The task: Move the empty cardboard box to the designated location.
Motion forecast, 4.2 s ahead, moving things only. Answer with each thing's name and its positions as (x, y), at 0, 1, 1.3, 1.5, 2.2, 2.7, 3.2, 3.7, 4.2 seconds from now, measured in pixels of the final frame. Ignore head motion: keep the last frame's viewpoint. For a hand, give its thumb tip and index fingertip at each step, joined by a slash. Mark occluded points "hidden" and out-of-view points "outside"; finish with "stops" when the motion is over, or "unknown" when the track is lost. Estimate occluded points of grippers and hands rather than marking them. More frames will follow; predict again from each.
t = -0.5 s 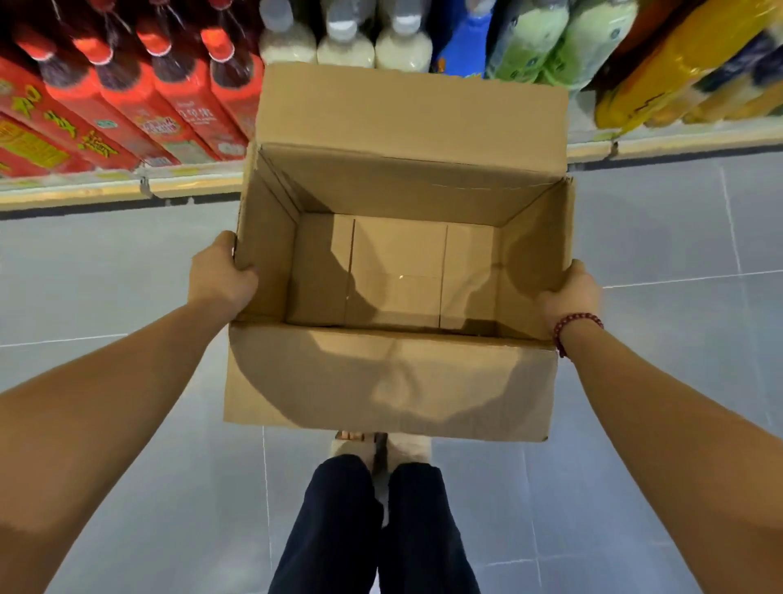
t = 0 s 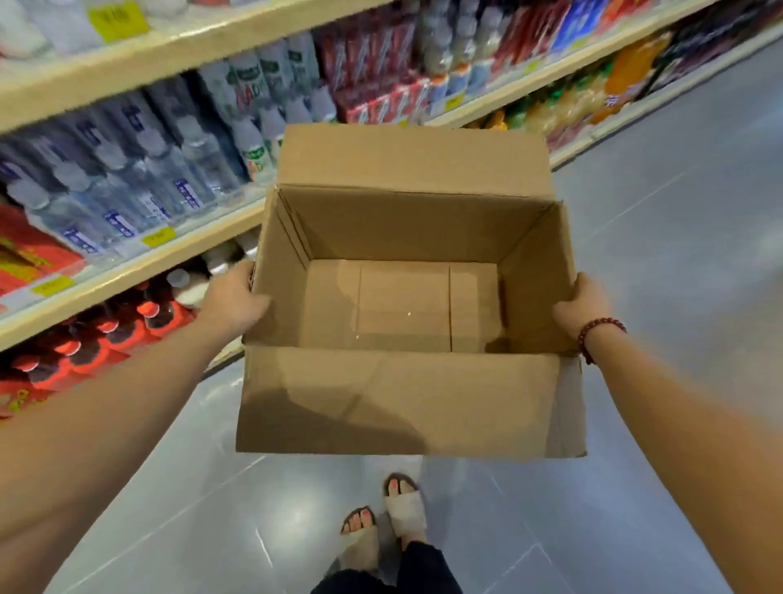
open brown cardboard box: (411, 294) outside outside outside outside outside outside outside outside
left hand: (265, 296)/(262, 283) outside outside outside outside outside outside outside outside
right hand: (557, 306)/(561, 291) outside outside outside unknown

